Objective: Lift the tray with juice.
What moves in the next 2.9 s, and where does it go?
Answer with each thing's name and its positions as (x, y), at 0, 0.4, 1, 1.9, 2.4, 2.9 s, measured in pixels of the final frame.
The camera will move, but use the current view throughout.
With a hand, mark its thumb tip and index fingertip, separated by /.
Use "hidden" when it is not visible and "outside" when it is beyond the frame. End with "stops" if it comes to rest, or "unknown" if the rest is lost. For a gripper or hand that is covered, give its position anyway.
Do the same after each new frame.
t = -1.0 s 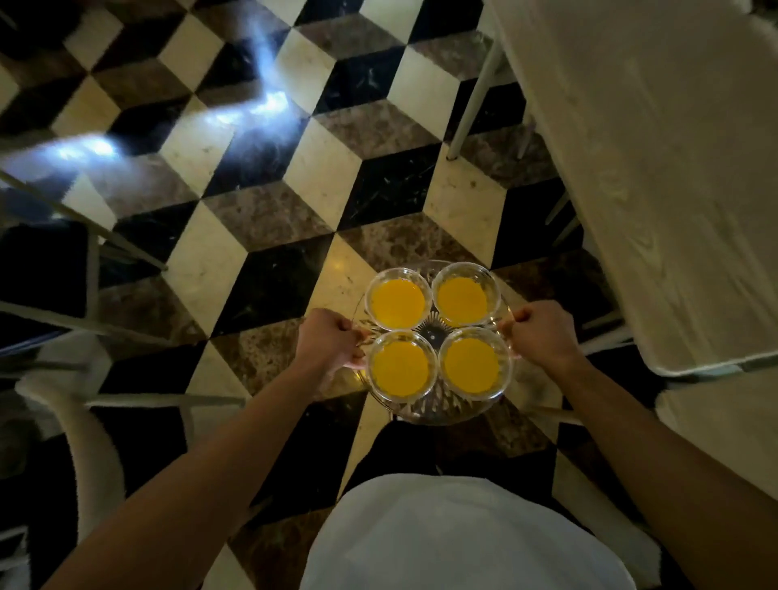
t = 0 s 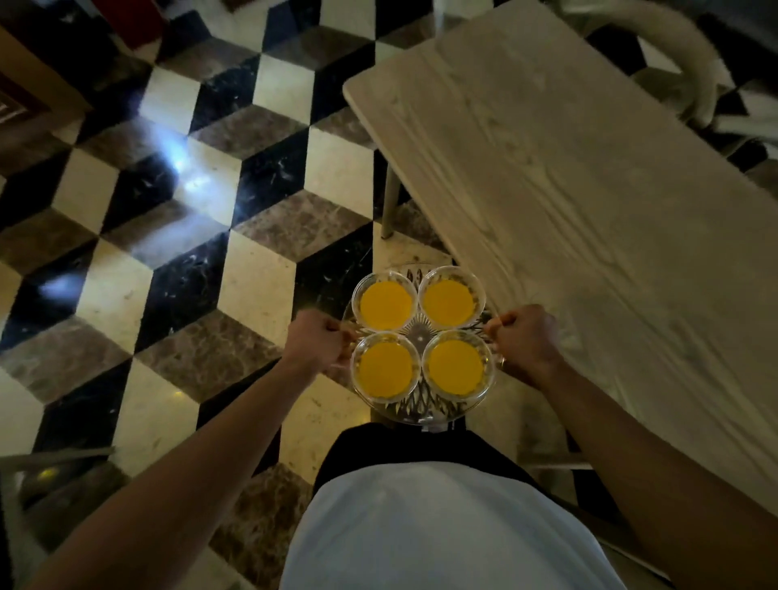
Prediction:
clear glass tray: (421, 343) (484, 273) (556, 219) (605, 222) stops
clear cup of orange juice: (385, 303) (463, 229) (562, 178) (617, 189) stops
clear cup of orange juice: (451, 299) (525, 242) (608, 213) (653, 228) stops
clear cup of orange juice: (387, 367) (446, 284) (518, 213) (568, 209) stops
clear cup of orange juice: (457, 365) (512, 300) (562, 251) (601, 251) stops
left hand: (340, 335)/(347, 339) (427, 245)/(422, 250) (509, 173)/(517, 175) (569, 172)/(576, 178) stops
right hand: (495, 325)/(490, 334) (554, 277)/(555, 284) (612, 256)/(607, 249) (652, 263)/(647, 259) stops

